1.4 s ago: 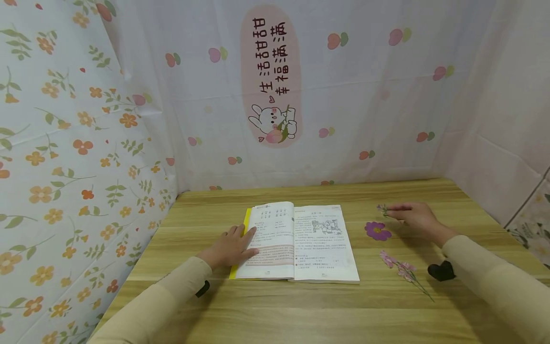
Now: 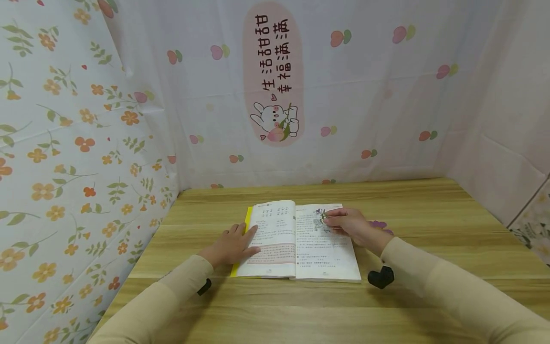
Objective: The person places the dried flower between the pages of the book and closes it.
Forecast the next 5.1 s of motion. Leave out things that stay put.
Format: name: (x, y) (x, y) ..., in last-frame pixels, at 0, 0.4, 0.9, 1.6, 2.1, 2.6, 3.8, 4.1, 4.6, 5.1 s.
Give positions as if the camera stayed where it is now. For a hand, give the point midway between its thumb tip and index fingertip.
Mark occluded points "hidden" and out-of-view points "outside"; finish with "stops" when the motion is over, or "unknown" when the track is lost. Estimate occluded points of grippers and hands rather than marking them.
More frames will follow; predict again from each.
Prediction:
small dried flower sprig with green stem: (323, 217) (310, 224) (303, 226) (301, 228) (305, 233) stops
right hand: (326, 219) (314, 225) (307, 227) (305, 228) (314, 224) (327, 210) (332, 211) stops

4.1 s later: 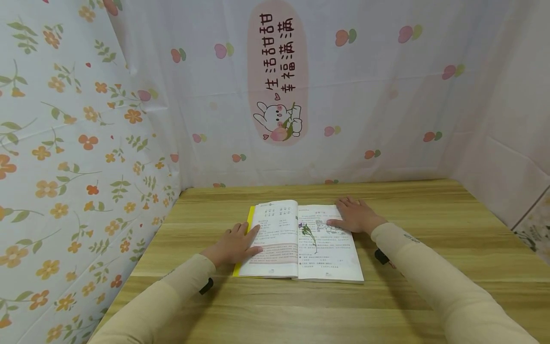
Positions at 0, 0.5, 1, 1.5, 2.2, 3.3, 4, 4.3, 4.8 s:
left hand: (263, 239) (263, 239) (263, 239) (263, 239) (263, 239) (259, 240) (257, 234) (254, 231) (260, 229)
right hand: (335, 211) (335, 213) (335, 212) (338, 193) (342, 187) (288, 244) (282, 257) (281, 260) (279, 264)

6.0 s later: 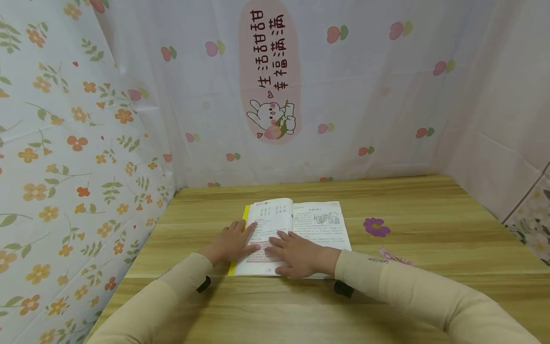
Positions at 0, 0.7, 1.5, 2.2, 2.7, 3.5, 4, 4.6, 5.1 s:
pink dried flower sprig: (394, 257) (394, 257) (394, 257) (394, 257) (394, 257) (407, 264) (404, 262) (393, 253) (373, 246)
right hand: (273, 261) (302, 230) (375, 223) (407, 252) (410, 264) (406, 266) (407, 259) (401, 248) (381, 237)

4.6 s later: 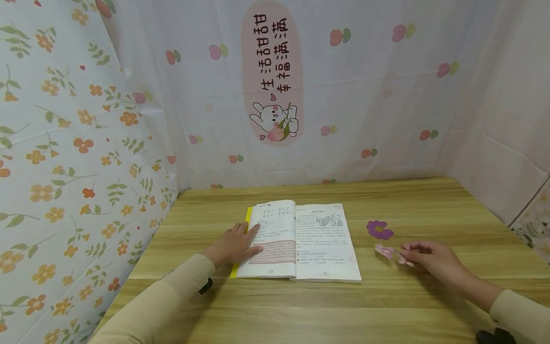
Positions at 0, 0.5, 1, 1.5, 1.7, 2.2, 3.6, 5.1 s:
pink dried flower sprig: (396, 255) (376, 247) (348, 240) (328, 228) (322, 226) (311, 227) (305, 231) (306, 232)
right hand: (405, 251) (384, 240) (357, 234) (336, 226) (329, 225) (316, 230) (309, 230) (336, 205)

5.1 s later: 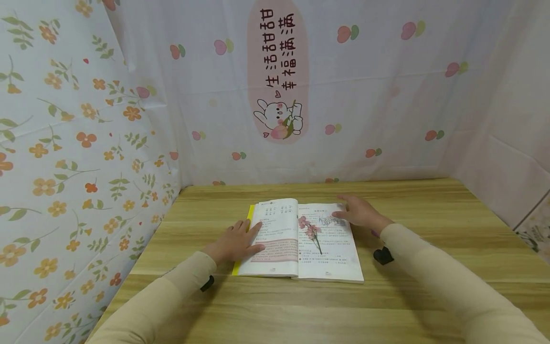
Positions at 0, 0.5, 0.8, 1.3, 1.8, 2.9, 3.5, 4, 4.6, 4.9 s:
right hand: (339, 205) (336, 207) (337, 208) (336, 204) (347, 194) (324, 226) (298, 239) (289, 251) (285, 258) (282, 260)

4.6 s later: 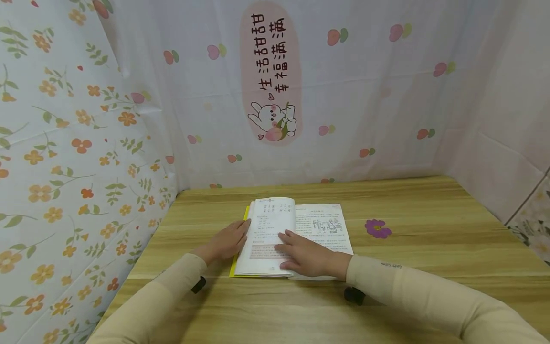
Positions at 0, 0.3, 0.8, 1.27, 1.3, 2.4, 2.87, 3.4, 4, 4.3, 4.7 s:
left hand: (252, 229) (253, 223) (263, 234) stops

